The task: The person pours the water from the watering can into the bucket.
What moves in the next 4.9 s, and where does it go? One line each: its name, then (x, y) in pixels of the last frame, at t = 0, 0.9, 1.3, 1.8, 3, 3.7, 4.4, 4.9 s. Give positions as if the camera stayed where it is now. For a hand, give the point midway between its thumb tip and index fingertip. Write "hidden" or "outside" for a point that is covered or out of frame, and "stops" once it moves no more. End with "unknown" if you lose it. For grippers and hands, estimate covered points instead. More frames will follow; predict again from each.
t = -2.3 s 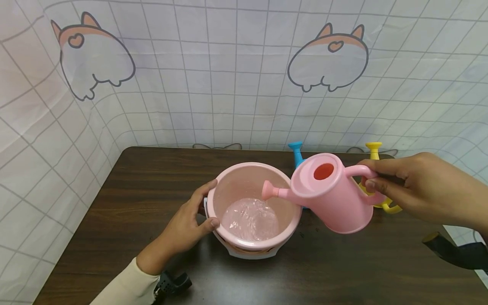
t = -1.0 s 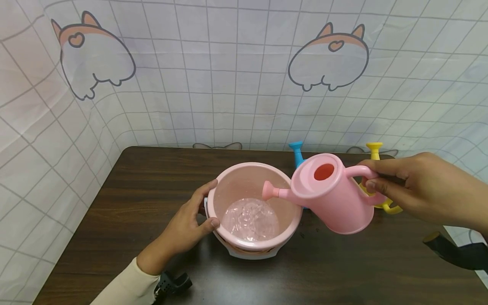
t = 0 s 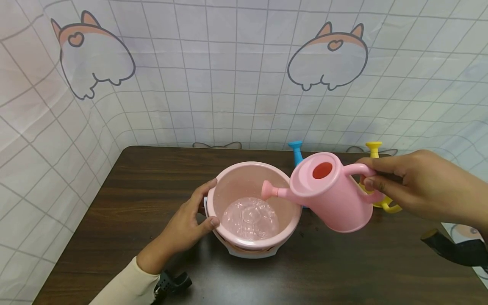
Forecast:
pink watering can: (332, 191) (330, 190) (328, 189) (326, 189) (321, 189) stops
right hand: (355, 179) (351, 178) (349, 177) (347, 176) (345, 177) (341, 177) stops

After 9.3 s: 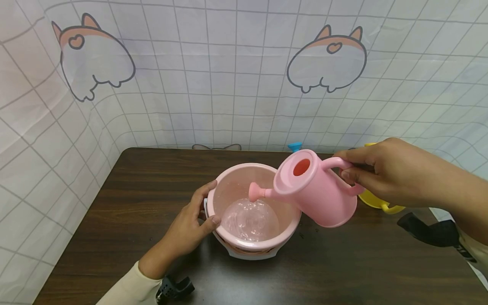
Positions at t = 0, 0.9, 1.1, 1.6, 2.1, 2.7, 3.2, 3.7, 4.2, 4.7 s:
right hand: (333, 173) (331, 172) (330, 172) (330, 171) (330, 171) (330, 173) (328, 172) (326, 172) (323, 171) (321, 171)

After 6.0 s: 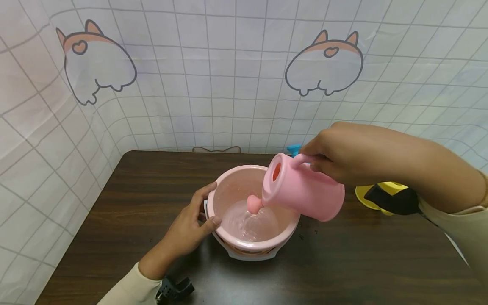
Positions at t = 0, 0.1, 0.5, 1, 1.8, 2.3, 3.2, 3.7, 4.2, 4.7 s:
pink watering can: (303, 188) (303, 188) (300, 190) (297, 190) (295, 191) (298, 190) (316, 190) (324, 194) (330, 194) (353, 179)
right hand: (313, 170) (309, 170) (303, 171) (298, 171) (295, 172) (301, 172) (336, 179) (356, 191) (360, 200) (384, 191)

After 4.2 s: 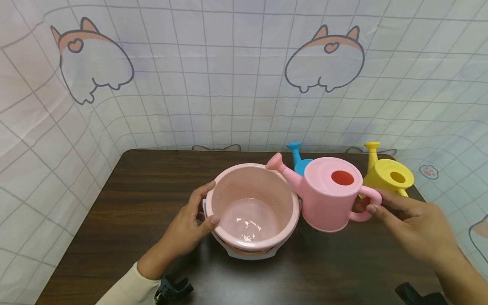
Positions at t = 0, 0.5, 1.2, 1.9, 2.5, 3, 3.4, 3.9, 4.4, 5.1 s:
pink watering can: (330, 193) (354, 178) (367, 169) (356, 174) (350, 179) (348, 182) stops
right hand: (361, 198) (386, 190) (387, 182) (370, 183) (362, 186) (359, 190) (355, 197) (383, 192) (405, 192) (391, 198)

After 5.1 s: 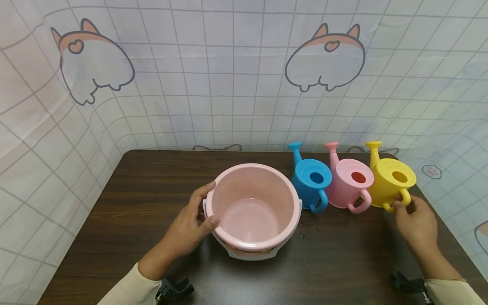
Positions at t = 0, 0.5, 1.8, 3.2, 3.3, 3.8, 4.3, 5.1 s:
yellow watering can: (391, 181) (392, 183) (420, 163) (357, 184) (355, 185) (346, 191) (338, 196) (337, 194)
right hand: (393, 198) (396, 199) (439, 178) (384, 195) (382, 196) (375, 196) (370, 197) (367, 187)

